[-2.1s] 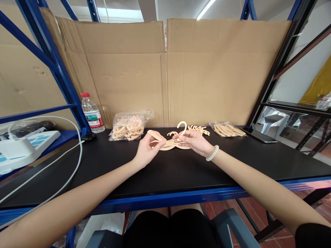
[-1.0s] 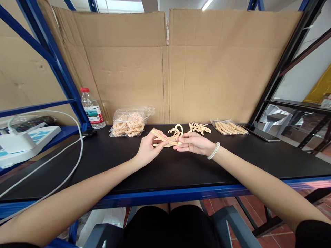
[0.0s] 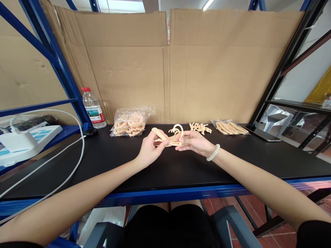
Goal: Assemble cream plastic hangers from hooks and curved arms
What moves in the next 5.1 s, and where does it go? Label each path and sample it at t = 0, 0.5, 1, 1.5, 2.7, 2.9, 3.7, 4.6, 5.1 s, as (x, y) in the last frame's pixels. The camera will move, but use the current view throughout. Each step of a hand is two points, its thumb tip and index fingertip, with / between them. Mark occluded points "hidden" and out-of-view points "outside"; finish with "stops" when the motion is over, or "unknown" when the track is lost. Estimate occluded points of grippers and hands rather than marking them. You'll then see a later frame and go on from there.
cream plastic hanger: (172, 140) (171, 142) (169, 144) (169, 143) (169, 144) (169, 145) (169, 145) (174, 137) (180, 134)
cream curved hanger arm: hidden hidden hidden hidden (179, 130) (182, 131) (178, 134) (191, 134) (197, 131)
left hand: (170, 141)/(165, 137) (168, 137)/(162, 134) (176, 148)/(171, 145) (175, 147)/(168, 145) (175, 149)/(173, 146) (175, 149)/(173, 147) (174, 152)/(173, 150) (165, 136)/(160, 136) (161, 133)/(156, 133)
right hand: (176, 140)/(179, 140) (176, 141)/(177, 141) (183, 129)/(181, 130) (192, 130)/(189, 132) (177, 143)/(176, 139) (176, 145)/(176, 140) (174, 147)/(176, 143) (188, 140)/(188, 137) (199, 132)/(198, 129)

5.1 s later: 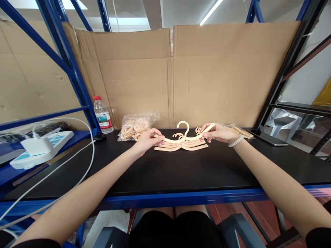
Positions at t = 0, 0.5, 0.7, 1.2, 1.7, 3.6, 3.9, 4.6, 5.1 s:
cream plastic hanger: (185, 138) (186, 151) (185, 150) (183, 149) (181, 145) (180, 139) (180, 139) (180, 139) (176, 137)
cream curved hanger arm: (201, 135) (197, 152) (196, 152) (191, 152) hidden (190, 141) stops
stack of cream plastic hangers: (181, 143) (181, 143) (181, 143) (181, 143) (180, 140) (179, 135) (179, 135) (179, 135) (176, 133)
left hand: (166, 138)/(161, 137) (166, 154)/(162, 153) (167, 154)/(161, 153) (178, 159)/(179, 147) (181, 156)/(174, 142) (176, 145)/(176, 144) (174, 147)/(176, 148) (172, 148)/(173, 144) (168, 139)/(171, 134)
right hand: (203, 136)/(202, 134) (204, 151)/(203, 149) (202, 153)/(203, 150) (190, 152)/(190, 144) (178, 148)/(184, 138) unknown

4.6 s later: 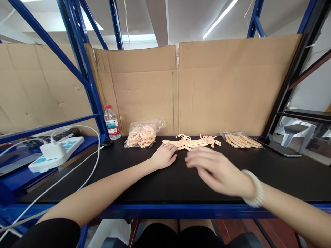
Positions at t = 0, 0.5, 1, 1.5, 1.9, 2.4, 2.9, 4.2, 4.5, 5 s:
cream plastic hanger: (186, 147) (181, 144) (182, 146) (182, 145) (182, 144) (182, 144) (182, 144) (182, 142) (180, 140) (178, 137)
cream notched hanger end piece: hidden hidden hidden hidden hidden hidden hidden (217, 132) (209, 130) (214, 133)
left hand: (177, 156)/(178, 152) (173, 146)/(176, 142) (173, 149)/(173, 140) (178, 148)/(175, 139) (174, 151)/(175, 144) (171, 148)/(173, 146) (170, 148)/(172, 148) (172, 146)/(173, 147) (171, 145)/(171, 144) (170, 143)/(173, 141)

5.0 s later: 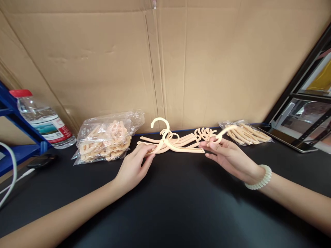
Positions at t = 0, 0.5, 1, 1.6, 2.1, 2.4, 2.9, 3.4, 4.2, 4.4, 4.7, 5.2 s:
cream plastic hanger: (165, 141) (168, 147) (168, 149) (168, 142) (158, 137) (169, 161) (169, 172) (171, 171) (170, 170) stops
cream curved hanger arm: (185, 150) (187, 153) (187, 155) (187, 154) (183, 144) (192, 168) (191, 178) (194, 176) (193, 175) stops
cream notched hanger end piece: (221, 134) (212, 141) (211, 141) (215, 141) (213, 141) (219, 160) (222, 170) (224, 171) (222, 170) (220, 170) stops
left hand: (153, 155)/(156, 149) (154, 156)/(156, 155) (155, 157)/(158, 156) (156, 158)/(161, 153) (149, 154)/(153, 150) (150, 175)/(153, 174) (148, 182)/(153, 183) (144, 179)/(146, 177) (139, 178)/(140, 177) (139, 173)/(143, 169) (139, 165)/(141, 162) (141, 168)/(143, 166)
right hand: (209, 142)/(209, 144) (207, 147)/(210, 152) (205, 150)/(208, 155) (205, 150)/(207, 153) (220, 136)/(212, 137) (222, 161)/(219, 160) (224, 170)/(225, 169) (227, 170)/(227, 167) (223, 170)/(229, 168) (223, 170)/(229, 168) (221, 170)/(229, 167) (220, 168)/(229, 167)

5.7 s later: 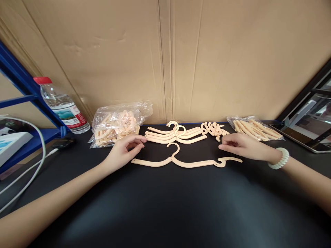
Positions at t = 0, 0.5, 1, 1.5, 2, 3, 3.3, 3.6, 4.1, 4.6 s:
left hand: (145, 145)/(147, 141) (151, 140)/(156, 140) (150, 143)/(158, 141) (152, 140)/(157, 140) (147, 147)/(150, 147) (150, 149)/(156, 145) stops
right hand: (219, 148)/(234, 151) (221, 133)/(218, 132) (220, 134)/(213, 134) (221, 130)/(215, 131) (224, 127)/(217, 126) (219, 139)/(214, 133) (217, 139)/(217, 143) (215, 139)/(216, 144) (214, 141)/(216, 145) (213, 142)/(217, 146)

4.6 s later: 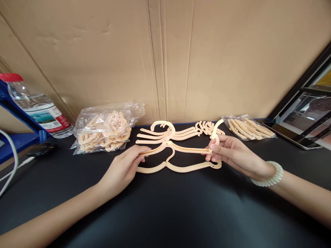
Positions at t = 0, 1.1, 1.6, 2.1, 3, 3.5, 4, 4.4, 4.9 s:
cream plastic hanger: (166, 164) (166, 164) (166, 164) (166, 164) (173, 165) (174, 159) stops
cream curved hanger arm: (188, 169) (188, 169) (188, 169) (188, 169) (193, 167) (193, 161) stops
cream plastic hanger: (168, 143) (170, 158) (166, 178) (166, 172) (173, 170) (174, 164) stops
cream notched hanger end piece: (216, 132) (231, 139) (224, 168) (223, 170) hidden hidden hidden hidden (219, 154)
right hand: (209, 145)/(213, 149) (229, 138)/(232, 144) (225, 165)/(230, 167) (227, 167)/(228, 167) (208, 165)/(205, 167) (206, 160)/(204, 161) (208, 159)/(203, 159) (209, 159)/(203, 160) (216, 144)/(208, 145)

